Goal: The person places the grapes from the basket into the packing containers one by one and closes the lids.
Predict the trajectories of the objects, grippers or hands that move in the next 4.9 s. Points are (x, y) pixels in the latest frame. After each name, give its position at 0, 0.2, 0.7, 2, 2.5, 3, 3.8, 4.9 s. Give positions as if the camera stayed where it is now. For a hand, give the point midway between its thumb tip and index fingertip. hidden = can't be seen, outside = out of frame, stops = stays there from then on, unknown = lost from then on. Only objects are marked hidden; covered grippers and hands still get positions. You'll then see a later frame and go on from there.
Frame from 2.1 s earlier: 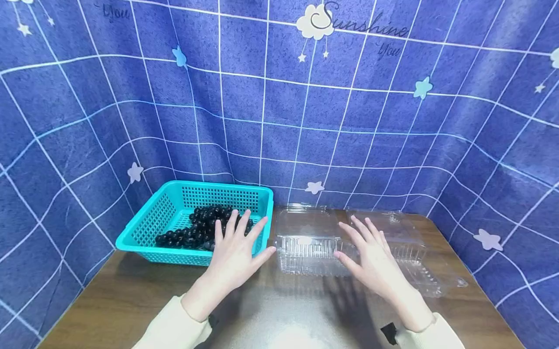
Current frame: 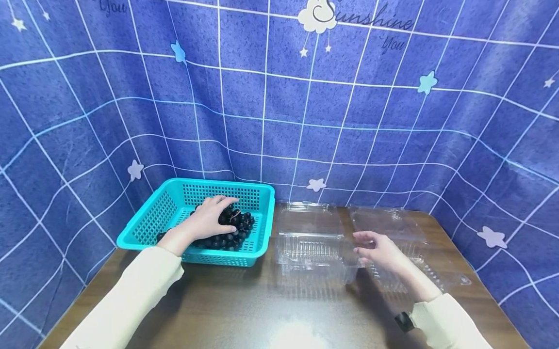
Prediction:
large bunch of dark grapes: (210, 221) (211, 221) (213, 221) (215, 222) (215, 220) (214, 219) (213, 215) (221, 202)
left hand: (232, 213) (227, 214) (221, 217) (218, 214) (215, 210) (211, 205) (211, 198) (218, 183)
right hand: (349, 243) (350, 250) (350, 260) (347, 269) stops

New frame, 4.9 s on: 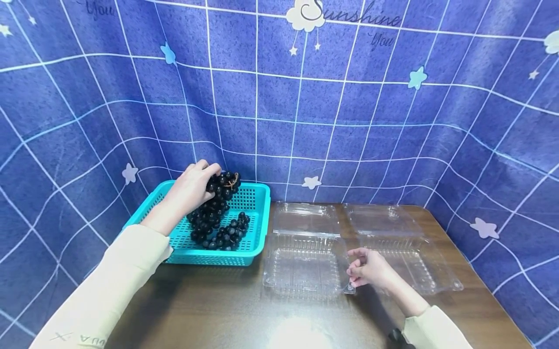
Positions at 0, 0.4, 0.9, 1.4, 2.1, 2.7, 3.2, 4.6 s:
large bunch of dark grapes: (212, 203) (217, 196) (228, 193) (243, 192) (255, 192) (267, 193) (277, 200) (299, 226)
left hand: (212, 183) (216, 175) (225, 172) (239, 172) (248, 168) (263, 170) (274, 176) (300, 202)

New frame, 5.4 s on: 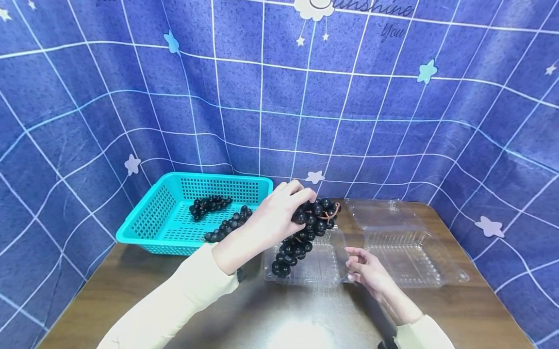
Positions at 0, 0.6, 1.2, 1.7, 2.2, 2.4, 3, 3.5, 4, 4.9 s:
large bunch of dark grapes: (303, 233) (297, 232) (293, 235) (299, 239) (306, 242) (309, 243) (313, 246) (314, 251) stops
left hand: (303, 213) (295, 213) (294, 217) (300, 223) (308, 233) (309, 234) (315, 247) (319, 257) (316, 258) (309, 265)

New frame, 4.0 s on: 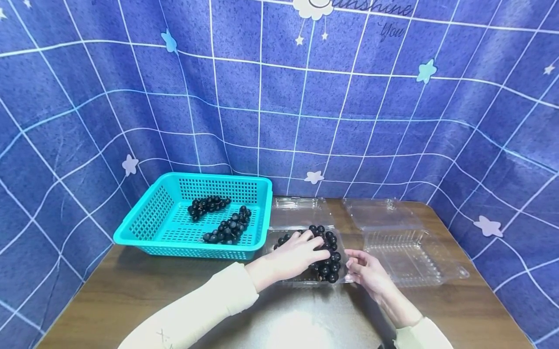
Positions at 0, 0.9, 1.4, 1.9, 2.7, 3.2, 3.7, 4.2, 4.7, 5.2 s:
left hand: (316, 258) (309, 266) (310, 267) (305, 262) (283, 267) (266, 272) (259, 272) (263, 273) stops
right hand: (341, 258) (342, 261) (342, 262) (342, 262) (342, 262) (342, 262) (344, 263) (345, 263) (344, 264) (331, 276)

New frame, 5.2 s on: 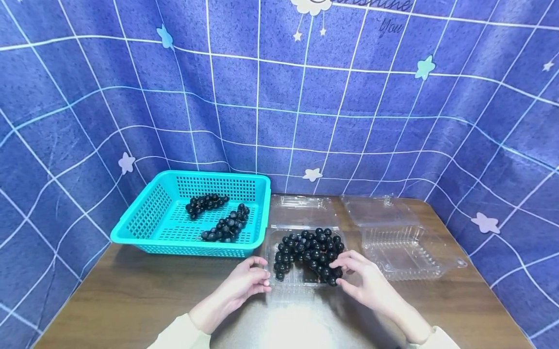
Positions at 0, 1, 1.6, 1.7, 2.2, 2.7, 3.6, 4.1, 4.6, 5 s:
right hand: (329, 273) (317, 276) (317, 276) (318, 276) (327, 255) (340, 219) (339, 189) (337, 185) (334, 191) (335, 196)

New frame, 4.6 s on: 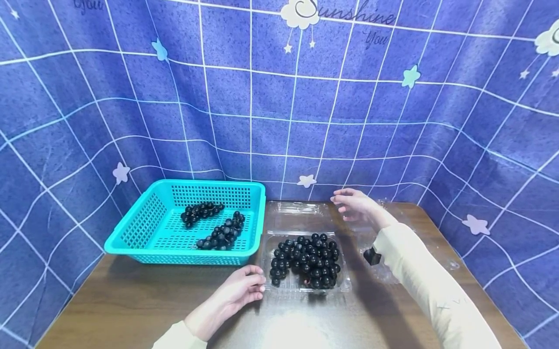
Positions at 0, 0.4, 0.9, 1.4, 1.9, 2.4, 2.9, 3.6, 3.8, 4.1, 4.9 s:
right hand: (328, 196) (329, 201) (327, 206) (329, 213) (328, 217) (325, 223) (325, 222) (327, 217) (327, 216) (328, 215) (327, 211)

